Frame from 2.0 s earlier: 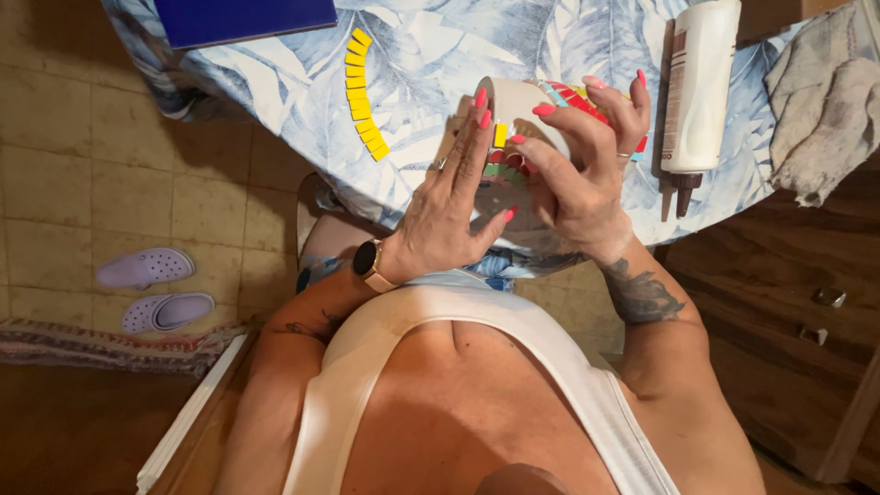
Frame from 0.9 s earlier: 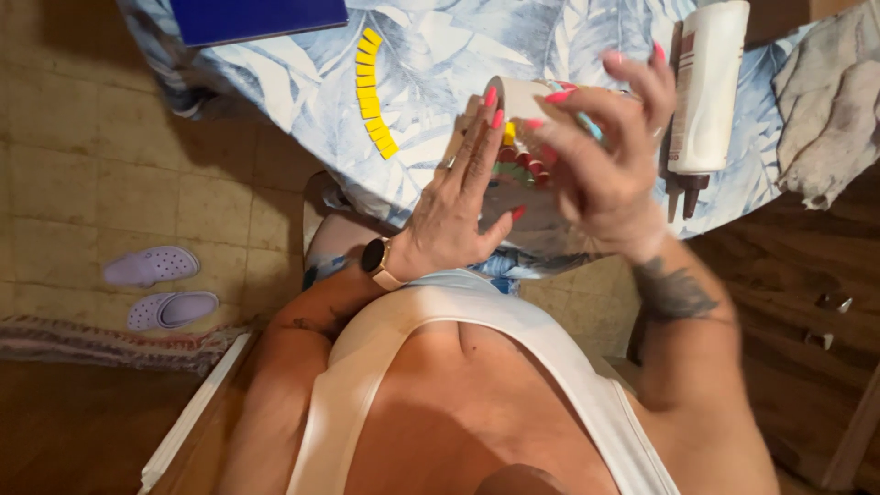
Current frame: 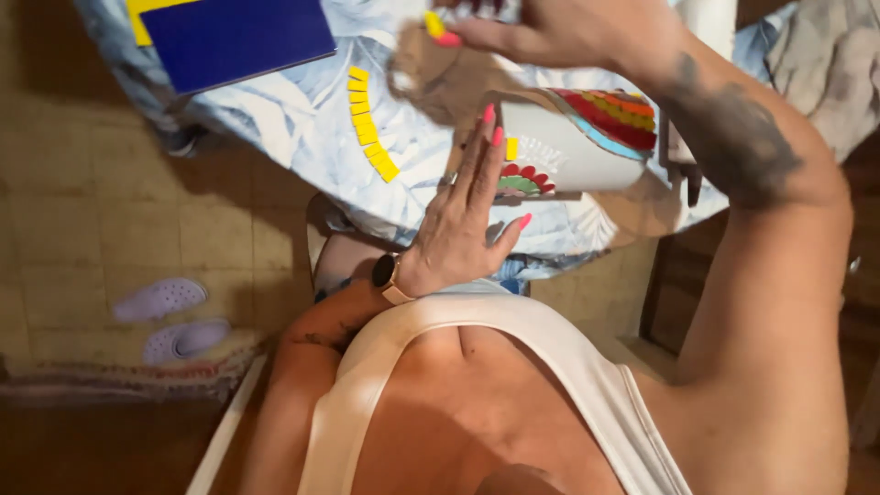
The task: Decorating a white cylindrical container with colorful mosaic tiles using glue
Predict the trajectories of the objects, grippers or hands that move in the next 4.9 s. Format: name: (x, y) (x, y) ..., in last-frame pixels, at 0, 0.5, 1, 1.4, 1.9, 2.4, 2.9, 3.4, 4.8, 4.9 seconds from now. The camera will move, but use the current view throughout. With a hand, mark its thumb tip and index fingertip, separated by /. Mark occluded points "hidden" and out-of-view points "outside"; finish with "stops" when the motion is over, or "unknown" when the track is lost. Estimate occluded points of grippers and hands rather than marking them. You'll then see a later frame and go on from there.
small yellow mosaic tile: (435, 25) (540, 150) (538, 147) (539, 144) (538, 144) (534, 147) stops
right hand: (457, 37)/(452, 17) (545, 158)/(550, 134) (545, 161)/(550, 134) (545, 156)/(550, 134) (545, 153)/(552, 134) (542, 156)/(548, 135) (542, 155)/(549, 135) (542, 155)/(551, 135) (555, 161)/(550, 142) (558, 157)/(550, 136)

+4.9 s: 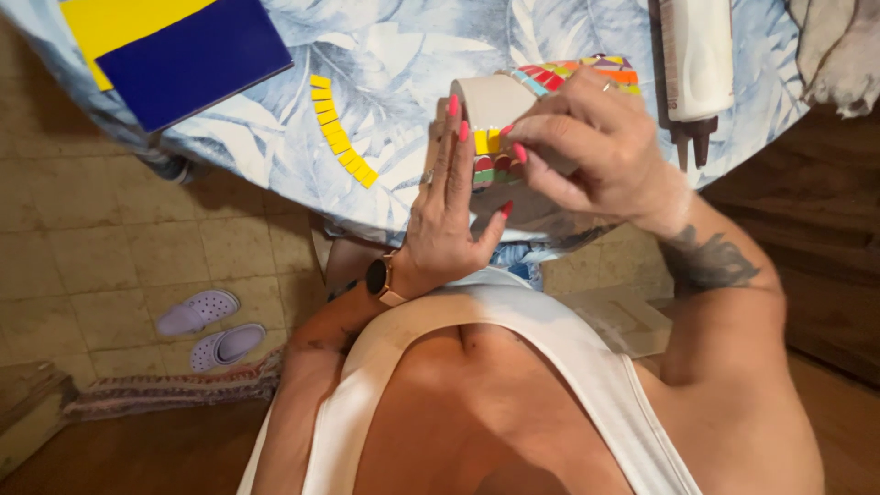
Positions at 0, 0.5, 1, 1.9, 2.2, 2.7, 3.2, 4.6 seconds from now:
small yellow mosaic tile: (320, 81) (315, 79) (378, 97) (516, 135) stops
right hand: (520, 148)/(511, 125) (350, 74)/(303, 67) unknown

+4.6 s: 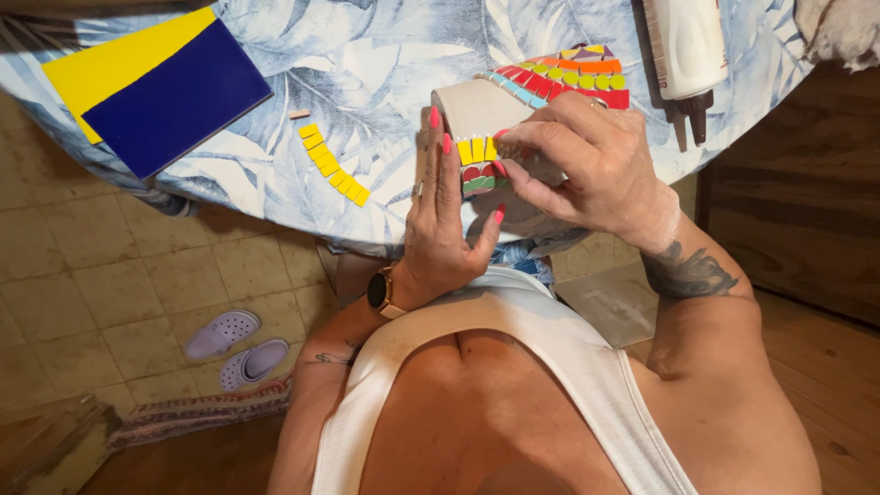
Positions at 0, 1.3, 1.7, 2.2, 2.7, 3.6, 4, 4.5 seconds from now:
white cylindrical container with mosaic: (521, 118) (521, 118) (537, 127) (535, 141) (532, 140) (538, 128) stops
small yellow mosaic tile: (298, 114) (298, 114) (298, 114) (404, 111) (573, 107) (516, 157) (513, 154) (509, 154)
left hand: (497, 204)/(450, 141) (496, 206)/(449, 144) (502, 206)/(449, 144) (496, 216)/(449, 150) (497, 210)/(441, 159) (499, 210)/(451, 150) stops
right hand: (502, 155)/(508, 135) (508, 165)/(505, 146) (345, 113)/(303, 105) (293, 108)/(280, 83) (578, 120)/(575, 105) (516, 166)/(525, 139) (525, 164)/(529, 143) (517, 164)/(526, 143)

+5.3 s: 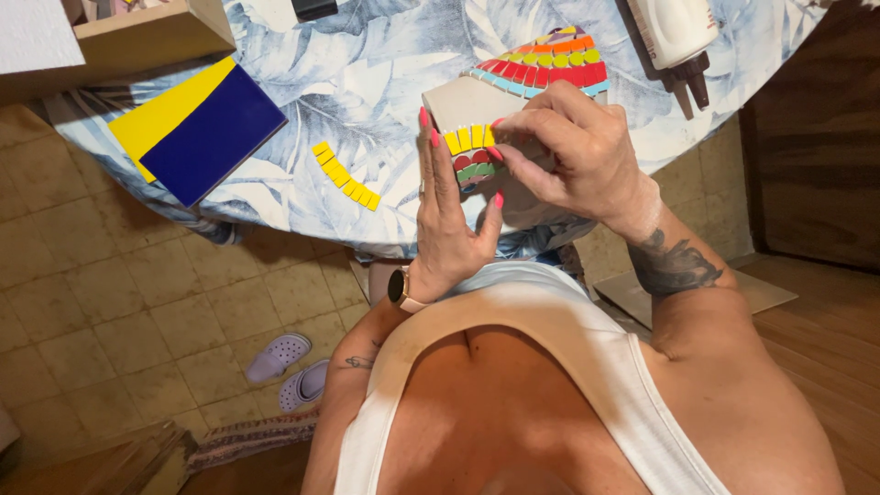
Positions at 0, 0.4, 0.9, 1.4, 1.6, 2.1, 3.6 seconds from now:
right hand: (497, 142)/(501, 124) (498, 142)/(502, 123) (497, 143)/(501, 124) (496, 144)/(500, 123) (496, 143)/(501, 124) (507, 153)/(504, 146) (492, 142)/(493, 123)

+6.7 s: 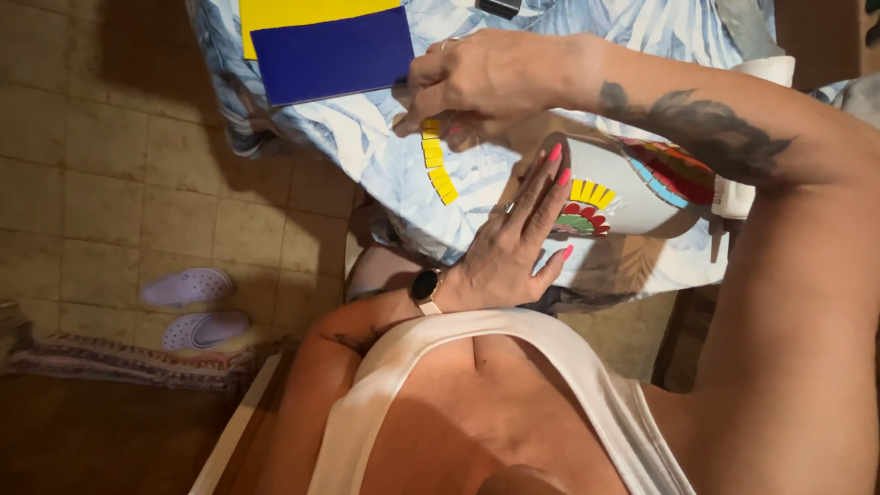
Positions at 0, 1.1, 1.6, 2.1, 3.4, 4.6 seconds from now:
small yellow mosaic tile: (432, 127) hidden hidden hidden (642, 214) (618, 205)
right hand: (450, 143)/(399, 125) outside outside outside (650, 230)/(669, 213) (629, 219)/(648, 207)

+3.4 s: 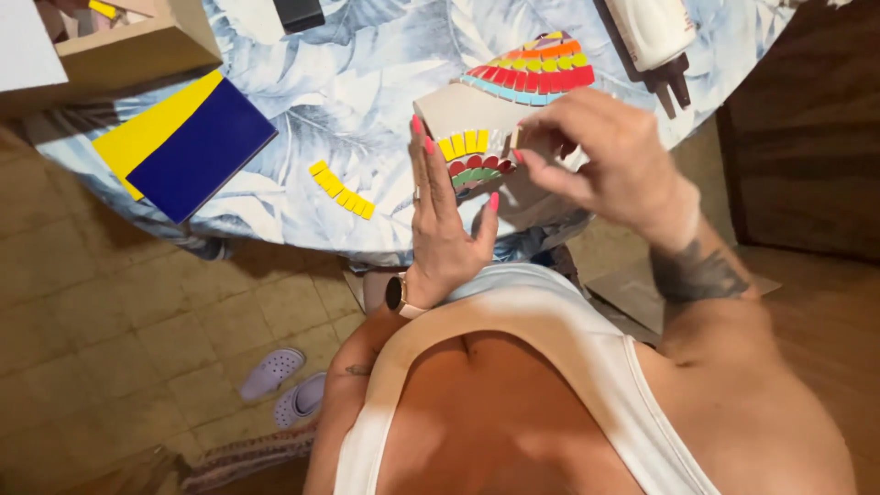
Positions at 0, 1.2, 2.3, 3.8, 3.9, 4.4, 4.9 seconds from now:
small yellow mosaic tile: (514, 139) (493, 141) stops
right hand: (518, 154)/(528, 128) (499, 152)/(506, 133) (506, 147)/(512, 130) (521, 180)/(498, 131) (515, 181)/(494, 132) (512, 170)/(493, 135) (509, 167)/(493, 133)

